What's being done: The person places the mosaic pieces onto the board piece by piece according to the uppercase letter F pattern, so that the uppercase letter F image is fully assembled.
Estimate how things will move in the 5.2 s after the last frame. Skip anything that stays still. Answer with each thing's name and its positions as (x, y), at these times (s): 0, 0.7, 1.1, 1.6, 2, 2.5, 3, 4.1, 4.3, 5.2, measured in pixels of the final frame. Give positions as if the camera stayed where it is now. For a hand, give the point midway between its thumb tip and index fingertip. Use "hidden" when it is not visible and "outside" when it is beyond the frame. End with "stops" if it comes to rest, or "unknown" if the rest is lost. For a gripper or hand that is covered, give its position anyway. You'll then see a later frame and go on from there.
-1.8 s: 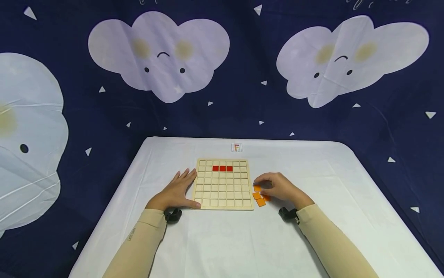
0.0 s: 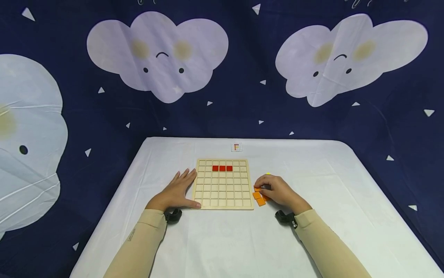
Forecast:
orange square mosaic tile: (257, 189) (254, 188) (247, 185) (244, 184) (236, 182) (229, 177) (224, 176) (216, 175) stops
right hand: (257, 189) (254, 188) (248, 186) (244, 184) (236, 181) (229, 177) (225, 176) (216, 175) stops

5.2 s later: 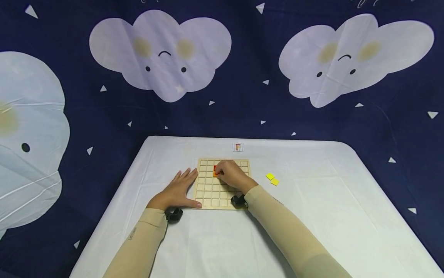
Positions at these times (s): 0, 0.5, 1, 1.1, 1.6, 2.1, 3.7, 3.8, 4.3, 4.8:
right hand: (216, 175) (216, 178) (218, 179) (219, 179) (234, 174) (252, 176) (267, 200) stops

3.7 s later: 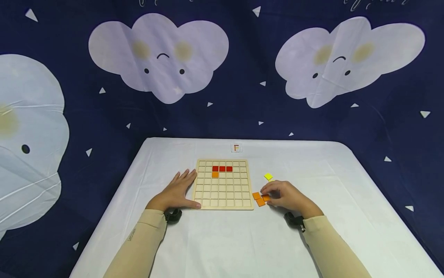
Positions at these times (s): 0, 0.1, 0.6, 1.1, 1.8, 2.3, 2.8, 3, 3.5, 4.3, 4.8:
orange square mosaic tile: (266, 198) (266, 198) (267, 197) (265, 196) (264, 195) (258, 192) (244, 186) (239, 183) (230, 179) (223, 178) (220, 178)
right hand: (265, 200) (266, 200) (267, 200) (266, 199) (264, 196) (258, 192) (244, 187) (239, 183) (230, 180) (224, 180) (221, 180)

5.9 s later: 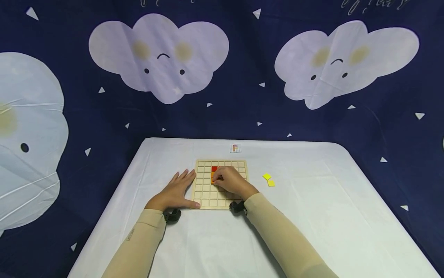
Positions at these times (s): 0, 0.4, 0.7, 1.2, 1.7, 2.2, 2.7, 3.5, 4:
right hand: (214, 183) (214, 184) (215, 184) (238, 177) (260, 186) (256, 197) (259, 195) stops

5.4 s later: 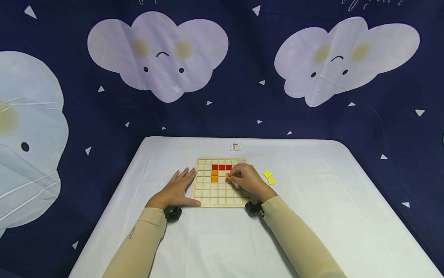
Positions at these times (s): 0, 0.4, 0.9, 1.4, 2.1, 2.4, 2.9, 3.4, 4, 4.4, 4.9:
orange square mosaic tile: (229, 176) (223, 179) (217, 183) (214, 186) stops
right hand: (230, 178) (223, 181) (217, 184) (214, 188) (215, 189) (228, 183) (255, 189) (263, 202) (263, 202) (262, 201) (261, 198)

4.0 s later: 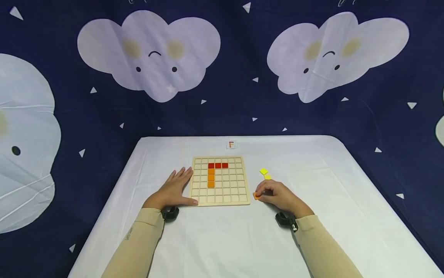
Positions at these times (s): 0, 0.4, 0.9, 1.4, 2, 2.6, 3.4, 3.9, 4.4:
orange square mosaic tile: (257, 196) (257, 196) (256, 191) (252, 186) (239, 180) (225, 178) (212, 189) stops
right hand: (259, 199) (259, 198) (257, 195) (252, 189) (241, 182) (227, 179) (213, 190) (211, 195) (216, 192)

